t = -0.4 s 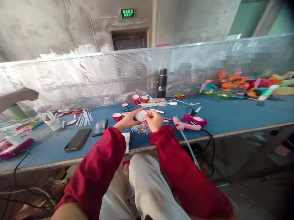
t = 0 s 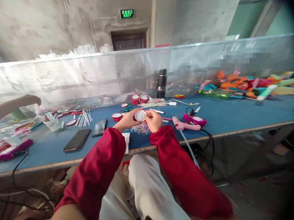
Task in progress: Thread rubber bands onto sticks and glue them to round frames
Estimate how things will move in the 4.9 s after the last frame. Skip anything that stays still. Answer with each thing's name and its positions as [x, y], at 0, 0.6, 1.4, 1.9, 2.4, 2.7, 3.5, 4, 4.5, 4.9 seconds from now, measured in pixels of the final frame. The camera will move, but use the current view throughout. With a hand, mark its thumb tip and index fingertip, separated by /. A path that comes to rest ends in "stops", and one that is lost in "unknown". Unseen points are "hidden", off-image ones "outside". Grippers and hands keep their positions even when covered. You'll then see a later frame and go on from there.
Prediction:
left hand: [141, 123]/[143, 109] [140, 123]/[143, 109] [139, 112]/[138, 112] [139, 112]/[139, 112] [138, 114]/[139, 113] [139, 113]/[140, 110] [139, 113]/[138, 113] [136, 113]/[136, 113] [134, 112]/[135, 112] [137, 109]/[138, 109]
right hand: [145, 115]/[144, 113] [146, 115]/[144, 112] [142, 116]/[141, 117] [142, 116]/[141, 117] [142, 116]/[141, 117] [142, 116]/[142, 116] [142, 116]/[142, 116] [142, 116]/[141, 117] [141, 117]/[140, 118] [142, 115]/[142, 117]

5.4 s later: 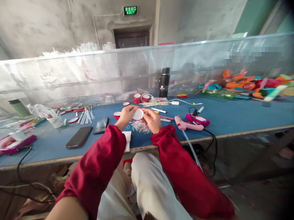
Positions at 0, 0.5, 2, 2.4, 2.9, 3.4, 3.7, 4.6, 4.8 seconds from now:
left hand: [138, 107]/[139, 109] [141, 109]/[142, 108] [141, 118]/[143, 103] [143, 119]/[145, 107] [143, 119]/[145, 108] [139, 120]/[145, 110] [142, 117]/[142, 107] [141, 111]/[144, 108] [141, 112]/[143, 105]

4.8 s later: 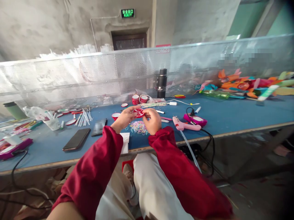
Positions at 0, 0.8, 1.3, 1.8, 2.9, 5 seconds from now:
left hand: [139, 114]/[141, 106] [140, 116]/[141, 107] [136, 107]/[140, 110] [139, 113]/[138, 114] [139, 113]/[138, 113] [130, 104]/[135, 104]

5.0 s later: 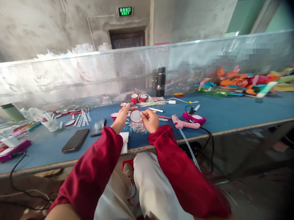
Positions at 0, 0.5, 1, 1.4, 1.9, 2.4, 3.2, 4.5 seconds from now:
round white frame with red rim: [136, 116] [141, 111] [143, 110] [143, 111] [142, 111] [141, 112] [137, 117] [137, 117]
left hand: [129, 104]/[134, 104] [133, 108]/[138, 116] [141, 121]/[144, 121] [141, 121]/[144, 121] [142, 123]/[144, 123] [140, 121]/[139, 124] [132, 112]/[139, 110] [131, 114]/[139, 112]
right hand: [141, 115]/[143, 116] [145, 111]/[147, 113] [148, 111]/[149, 113] [147, 111]/[149, 112] [147, 111]/[148, 112] [146, 111]/[147, 113] [142, 115]/[143, 117] [141, 115]/[143, 117]

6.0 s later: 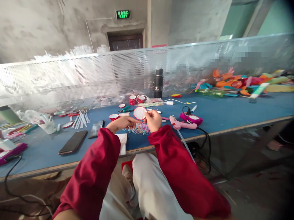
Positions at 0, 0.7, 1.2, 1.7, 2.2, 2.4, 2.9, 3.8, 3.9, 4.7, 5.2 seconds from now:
round white frame with red rim: [140, 113] [140, 113] [140, 113] [138, 115] [135, 118] [134, 118] [143, 112] [132, 115] [132, 116] [131, 116] [132, 120]
left hand: [132, 126]/[140, 125] [133, 126]/[141, 123] [134, 126]/[141, 122] [134, 122]/[137, 120] [134, 111]/[136, 111] [135, 112]/[135, 112] [135, 114]/[135, 115] [132, 111]/[134, 111] [133, 112]/[135, 111] [132, 111]/[134, 112] [137, 116]/[137, 117]
right hand: [145, 113]/[147, 114] [145, 112]/[146, 114] [145, 112]/[146, 114] [143, 113]/[145, 115] [140, 116]/[141, 117] [138, 115]/[140, 116] [147, 112]/[148, 112] [140, 123]/[140, 124] [140, 123]/[140, 123] [141, 116]/[139, 117] [139, 116]/[137, 117]

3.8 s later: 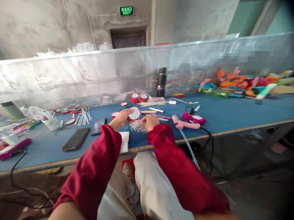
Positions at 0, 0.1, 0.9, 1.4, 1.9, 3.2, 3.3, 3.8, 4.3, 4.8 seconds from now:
round white frame with red rim: [134, 114] [135, 114] [133, 114] [135, 119] [134, 118] [136, 120] [136, 119] [133, 116] [135, 120] [136, 115]
left hand: [135, 110]/[137, 110] [136, 110]/[137, 110] [135, 109]/[136, 111] [140, 114]/[139, 115] [139, 115]/[138, 115] [141, 118]/[143, 116] [141, 117]/[142, 116] [138, 112]/[139, 113] [139, 115]/[139, 117] [138, 110]/[140, 111]
right hand: [142, 122]/[142, 122] [142, 121]/[142, 122] [143, 115]/[142, 116] [141, 115]/[140, 116] [145, 111]/[144, 113] [142, 115]/[143, 118] [142, 115]/[143, 119] [142, 114]/[144, 117] [149, 109]/[148, 114] [146, 111]/[144, 105]

